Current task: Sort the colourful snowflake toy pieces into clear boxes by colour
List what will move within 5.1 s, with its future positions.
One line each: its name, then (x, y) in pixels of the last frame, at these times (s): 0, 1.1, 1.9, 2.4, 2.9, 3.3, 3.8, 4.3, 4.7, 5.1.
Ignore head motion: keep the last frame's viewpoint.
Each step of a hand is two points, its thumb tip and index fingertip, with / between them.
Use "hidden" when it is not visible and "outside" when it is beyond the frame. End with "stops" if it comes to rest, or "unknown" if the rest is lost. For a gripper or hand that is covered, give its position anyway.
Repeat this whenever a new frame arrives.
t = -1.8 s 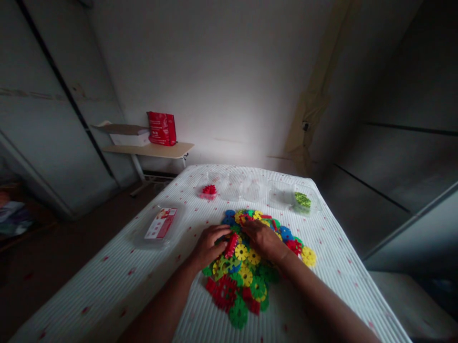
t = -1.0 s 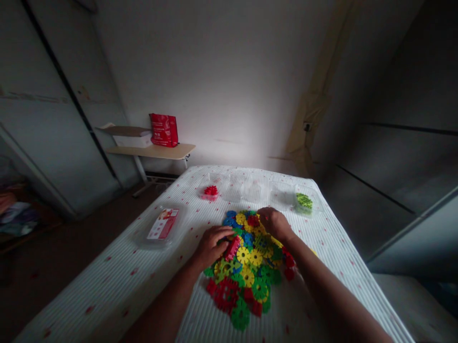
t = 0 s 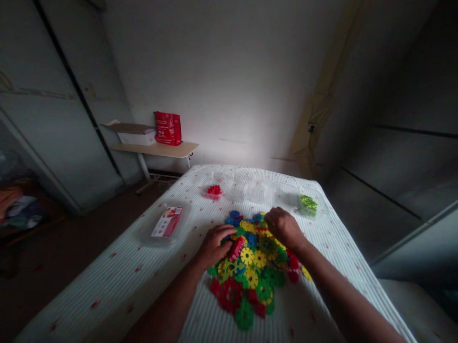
light green snowflake piece: hidden (276, 230) (263, 243) (304, 209) (305, 196) hidden hidden hidden hidden hidden
small bunch of light green snowflake pieces: (225, 269) (225, 269) (225, 269) (225, 269) (225, 269) (225, 269) (216, 248) (223, 246) (229, 245) (234, 264)
left hand: (229, 243)/(237, 232) (229, 241)/(237, 232) (229, 241)/(237, 232) (228, 241)/(237, 232) (228, 241)/(236, 232) (228, 242)/(235, 231) (224, 253)/(226, 251) (243, 260)/(252, 252) (239, 248)/(245, 245) (235, 267)/(238, 267)
right hand: (269, 221)/(266, 225) (275, 239)/(271, 219) (261, 253)/(264, 231) (300, 212)/(308, 203) (309, 186)/(314, 180) (296, 218)/(295, 215) (287, 253)/(282, 250) (286, 252)/(281, 249) (288, 253)/(283, 248) (278, 264)/(271, 257)

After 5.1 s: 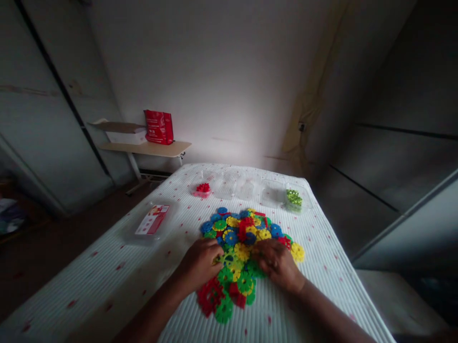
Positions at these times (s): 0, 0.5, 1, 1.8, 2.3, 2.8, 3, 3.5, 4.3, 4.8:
pile of colourful snowflake pieces: (238, 255) (238, 255) (238, 255) (237, 254) (237, 255) (237, 255) (238, 257) (242, 258) (247, 260) (247, 265)
small bunch of light green snowflake pieces: (218, 259) (238, 247) (311, 189) hidden hidden hidden hidden hidden hidden hidden
left hand: (219, 262)/(222, 261) (236, 249)/(237, 249) (208, 221)/(209, 221) (213, 228)/(214, 220) (211, 259)/(219, 226) (220, 251)/(226, 221) (227, 252)/(232, 222) (253, 255)/(262, 226) (228, 213)/(228, 205) (243, 219)/(239, 210)
right hand: (258, 257)/(253, 251) (257, 257)/(249, 255) (319, 193)/(316, 195) (281, 244)/(277, 231) (272, 259)/(270, 232) (263, 253)/(261, 229) (258, 251)/(256, 226) (270, 241)/(267, 222) (277, 222)/(276, 217) (251, 232)/(253, 216)

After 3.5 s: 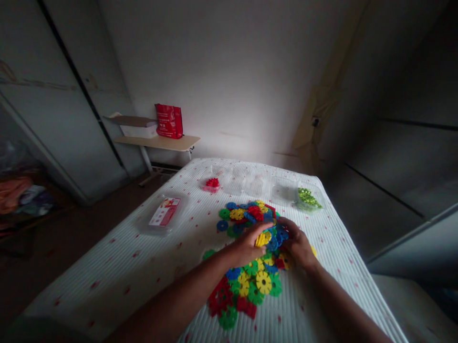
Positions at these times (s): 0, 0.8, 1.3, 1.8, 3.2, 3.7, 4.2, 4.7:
pile of colourful snowflake pieces: (252, 255) (257, 257) (256, 262) (256, 270) (262, 272) (260, 270) (261, 266) (262, 261)
left hand: (264, 253)/(273, 224) (238, 209)/(237, 201) (253, 216)/(248, 206) (254, 226)/(254, 207) (237, 248)/(243, 240) (231, 326)/(241, 262) outside/(246, 273) (244, 287)/(246, 245)
right hand: (280, 239)/(278, 221) (288, 221)/(287, 216) (261, 230)/(263, 213) (258, 233)/(259, 212) (298, 248)/(291, 228) (292, 294)/(288, 251) (276, 226)/(273, 224) (258, 231)/(258, 228)

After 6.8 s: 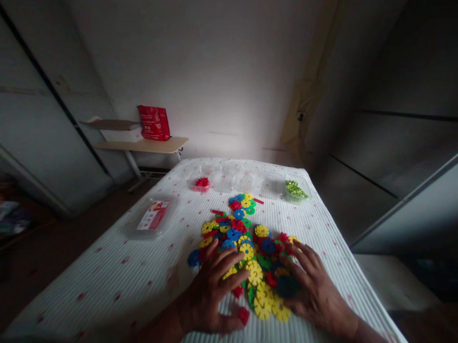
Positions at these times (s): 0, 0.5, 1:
pile of colourful snowflake pieces: (249, 257) (242, 247) (239, 245)
left hand: (239, 327)/(248, 278) (251, 274)/(258, 253) (258, 274)/(256, 268)
right hand: (287, 300)/(282, 259) (271, 256)/(268, 231) (267, 223)/(264, 216)

